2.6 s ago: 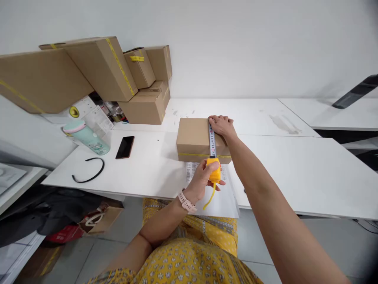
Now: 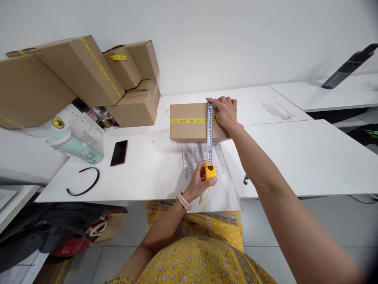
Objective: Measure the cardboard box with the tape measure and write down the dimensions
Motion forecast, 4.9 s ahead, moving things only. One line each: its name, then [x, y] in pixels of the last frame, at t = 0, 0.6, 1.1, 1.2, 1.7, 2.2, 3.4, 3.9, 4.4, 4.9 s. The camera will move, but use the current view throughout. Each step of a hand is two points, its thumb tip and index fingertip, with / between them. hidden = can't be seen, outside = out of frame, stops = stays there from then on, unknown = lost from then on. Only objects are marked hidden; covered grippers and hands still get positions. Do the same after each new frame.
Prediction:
cardboard box with yellow tape: [200, 122] [201, 141] [203, 138] stops
yellow tape measure: [210, 172] [195, 201] [200, 229] [200, 234] [203, 223] [186, 137] [189, 137] stops
black and clear pen: [246, 179] [246, 179] [246, 179] [246, 179] [246, 179] [250, 173] [191, 182] [181, 177] stops
left hand: [218, 179]/[209, 165] [202, 215]/[195, 191] [207, 250]/[205, 212] [207, 255]/[207, 216] [210, 245]/[201, 197] [192, 148]/[184, 126] [187, 196]/[193, 187] stops
right hand: [215, 105]/[208, 99] [212, 142]/[215, 134] [261, 158]/[252, 150] [260, 168]/[261, 162] [225, 203]/[228, 194] [248, 167]/[257, 165] [190, 177]/[194, 178] [190, 176]/[193, 179] [190, 178]/[195, 181] [190, 179]/[194, 182]

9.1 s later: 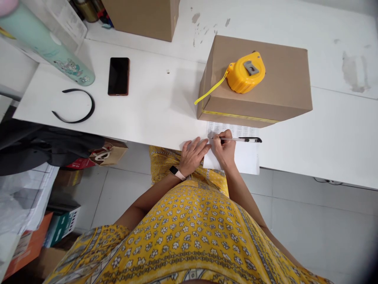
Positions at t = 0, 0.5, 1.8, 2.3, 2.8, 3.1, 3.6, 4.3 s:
yellow tape measure: [246, 73] [246, 73] [246, 73] [246, 73] [246, 73] [246, 73] [244, 70] [218, 172]
black and clear pen: [236, 139] [235, 138] [233, 139] [233, 138] [279, 150] [295, 154] [341, 168] [341, 168]
left hand: [202, 152]/[211, 146] [203, 152]/[210, 146] [202, 152]/[210, 146] [202, 152]/[210, 146] [201, 153]/[212, 146] [198, 148]/[208, 140] [246, 86]/[248, 56] [222, 177]/[220, 161]

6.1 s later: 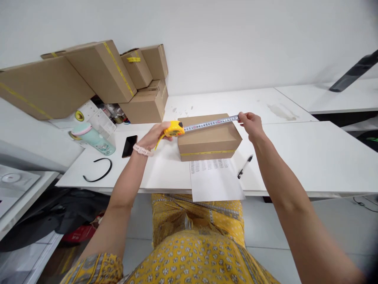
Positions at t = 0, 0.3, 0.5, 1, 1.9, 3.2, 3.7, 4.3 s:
cardboard box with yellow tape: [208, 137] [208, 137] [208, 137] [208, 137] [210, 136] [207, 122] [208, 123] [213, 140]
yellow tape measure: [175, 129] [215, 176] [221, 157] [224, 158] [173, 140] [220, 161] [219, 168] [209, 205]
left hand: [173, 125]/[179, 127] [218, 175]/[218, 168] [225, 153]/[222, 152] [228, 152]/[224, 151] [175, 137]/[175, 134] [224, 164]/[219, 154] [224, 177]/[217, 159] [210, 222]/[213, 193]
right hand: [237, 111]/[240, 119] [213, 116]/[215, 121] [210, 111]/[209, 117] [207, 114]/[210, 120] [233, 116]/[234, 119] [221, 106]/[213, 102] [220, 104]/[217, 101] [221, 145]/[225, 136]

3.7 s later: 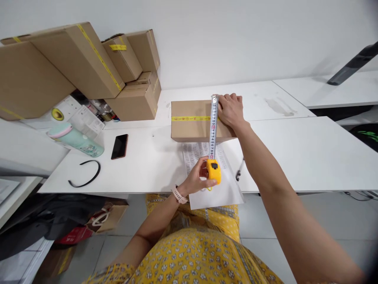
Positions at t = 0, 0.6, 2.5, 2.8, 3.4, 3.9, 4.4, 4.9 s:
cardboard box with yellow tape: [202, 121] [207, 141] [208, 134] stops
yellow tape measure: [214, 171] [203, 208] [196, 132] stops
black and clear pen: [240, 170] [240, 170] hidden [269, 206] [215, 176] [210, 174] stops
left hand: [218, 182]/[212, 162] [204, 227]/[208, 195] [192, 148]/[192, 140] [190, 191]/[192, 187] [192, 191]/[197, 187] [193, 192]/[200, 185] stops
right hand: [215, 100]/[212, 96] [217, 146]/[220, 135] unknown

